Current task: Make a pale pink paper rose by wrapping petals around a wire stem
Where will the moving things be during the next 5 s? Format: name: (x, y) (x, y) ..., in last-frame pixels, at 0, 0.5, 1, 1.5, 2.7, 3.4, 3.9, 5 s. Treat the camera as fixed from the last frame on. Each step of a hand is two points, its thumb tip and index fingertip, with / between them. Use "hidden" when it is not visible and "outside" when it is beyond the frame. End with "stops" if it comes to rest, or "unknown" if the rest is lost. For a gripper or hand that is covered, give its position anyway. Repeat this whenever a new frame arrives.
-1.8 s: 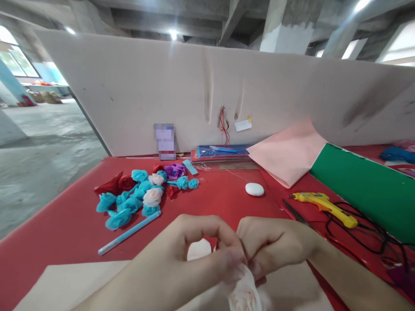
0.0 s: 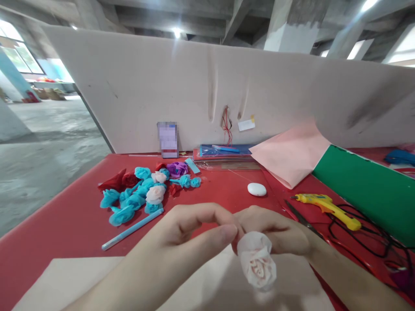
pale pink paper rose on wire stem: (257, 262) (256, 245) (251, 243) (236, 279) (245, 230) (241, 230) (228, 218) (240, 231)
left hand: (238, 227)/(241, 252) (234, 222)/(239, 246) (241, 225)/(241, 243) (246, 258)/(233, 270) (241, 235)/(252, 234) (251, 245)/(245, 254) (239, 228)/(235, 243) (245, 232)/(240, 246)
right hand: (254, 248)/(259, 261) (254, 237)/(249, 252) (256, 237)/(249, 253) (242, 263)/(251, 276) (245, 229)/(245, 250) (250, 237)/(252, 257) (237, 223)/(233, 252) (241, 231)/(236, 252)

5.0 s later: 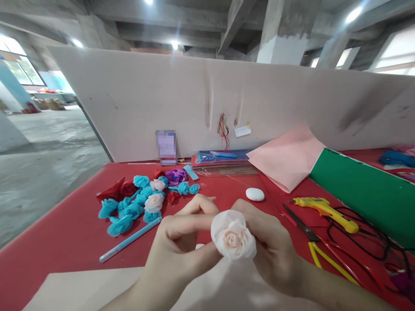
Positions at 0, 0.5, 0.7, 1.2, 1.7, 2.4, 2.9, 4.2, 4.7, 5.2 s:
pale pink paper rose on wire stem: (233, 236) (243, 231) (238, 221) (213, 209) (211, 208) (211, 207) (211, 206) (213, 254) (211, 252) (210, 242)
pale pink paper petal: (202, 254) (202, 254) (202, 254) (202, 254) (202, 254) (206, 250) (202, 249) (229, 224) (231, 231) (230, 232)
left hand: (239, 237)/(233, 250) (221, 227)/(229, 220) unknown
right hand: (234, 236)/(230, 257) (235, 227)/(243, 245) (237, 221)/(237, 237) (219, 213)/(224, 229) (217, 212)/(223, 229) (218, 211)/(222, 227) (217, 210)/(223, 227) (225, 246)/(219, 271) (223, 244)/(230, 272) (221, 244)/(236, 268)

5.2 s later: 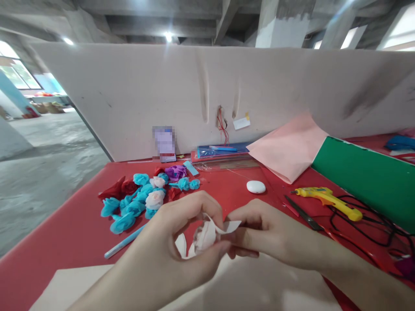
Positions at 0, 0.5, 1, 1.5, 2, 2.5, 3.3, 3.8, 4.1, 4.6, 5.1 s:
pale pink paper rose on wire stem: (205, 238) (204, 235) (198, 225) (198, 223) (199, 221) (202, 216) (229, 238) (226, 210) (220, 210) (213, 203) (209, 203)
pale pink paper petal: (222, 227) (221, 223) (215, 214) (216, 210) (216, 210) (218, 203) (226, 201) (216, 191) (213, 191) (223, 195) (222, 199)
left hand: (216, 239)/(220, 235) (209, 238)/(222, 233) (204, 233)/(218, 225) (210, 224)/(217, 222) (210, 227)/(219, 220) (209, 224)/(224, 212) (212, 213)/(222, 211) (219, 225)/(222, 226) (222, 217)/(218, 220) (215, 213)/(222, 210) (211, 211)/(215, 216)
right hand: (216, 240)/(233, 263) (218, 241)/(223, 260) (218, 233)/(214, 226) (222, 220)/(214, 225) (216, 229)/(213, 227) (222, 218)/(217, 225) (226, 226)/(222, 232) (222, 215)/(230, 236) (218, 217)/(221, 237) (214, 217)/(214, 231) (212, 217)/(209, 229)

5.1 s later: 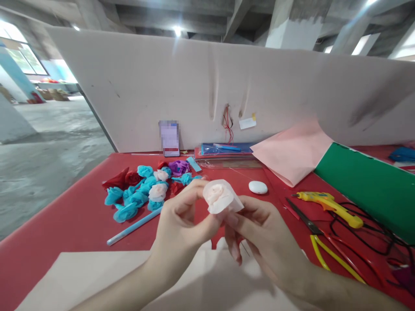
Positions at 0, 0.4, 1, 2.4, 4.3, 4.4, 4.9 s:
pale pink paper rose on wire stem: (219, 197) (217, 204) (212, 219) (216, 222) (222, 200) (223, 198) (229, 192)
pale pink paper petal: (231, 194) (231, 194) (226, 215) (226, 219) hidden hidden hidden
left hand: (220, 205)/(225, 210) (223, 211)/(231, 220) (216, 221)/(224, 223) (216, 225)/(229, 228) (211, 219)/(226, 227) (213, 217)/(226, 225) (213, 203)/(228, 215)
right hand: (222, 211)/(218, 222) (224, 212)/(228, 229) (238, 228)/(240, 241) (238, 223)/(254, 244) (249, 224)/(234, 235) (244, 225)/(237, 241) (238, 206)/(240, 229)

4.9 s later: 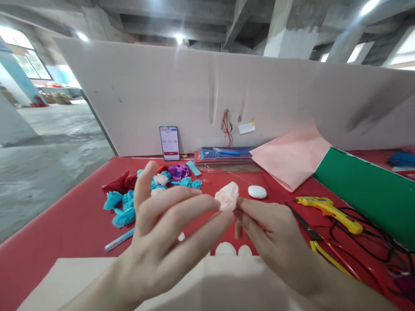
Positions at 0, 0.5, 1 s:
pale pink paper rose on wire stem: (227, 198) (242, 208) (230, 217)
left hand: (211, 209)/(225, 221) (221, 213)/(222, 224) (224, 220)/(224, 234)
right hand: (235, 212)/(238, 235) (234, 219)/(207, 240) (231, 228)/(206, 262)

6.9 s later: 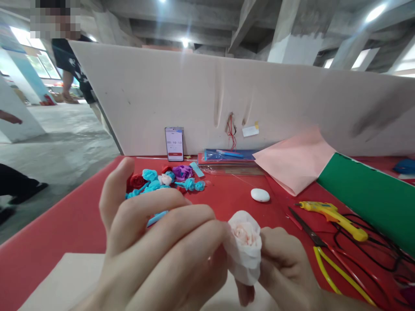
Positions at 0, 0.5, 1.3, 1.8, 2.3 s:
pale pink paper rose on wire stem: (244, 244) (238, 227) (239, 217) (239, 220) (247, 226)
right hand: (241, 252)/(249, 303) (238, 234)/(241, 277) (241, 228)/(239, 256) (242, 232)/(238, 256) (239, 230)/(238, 254)

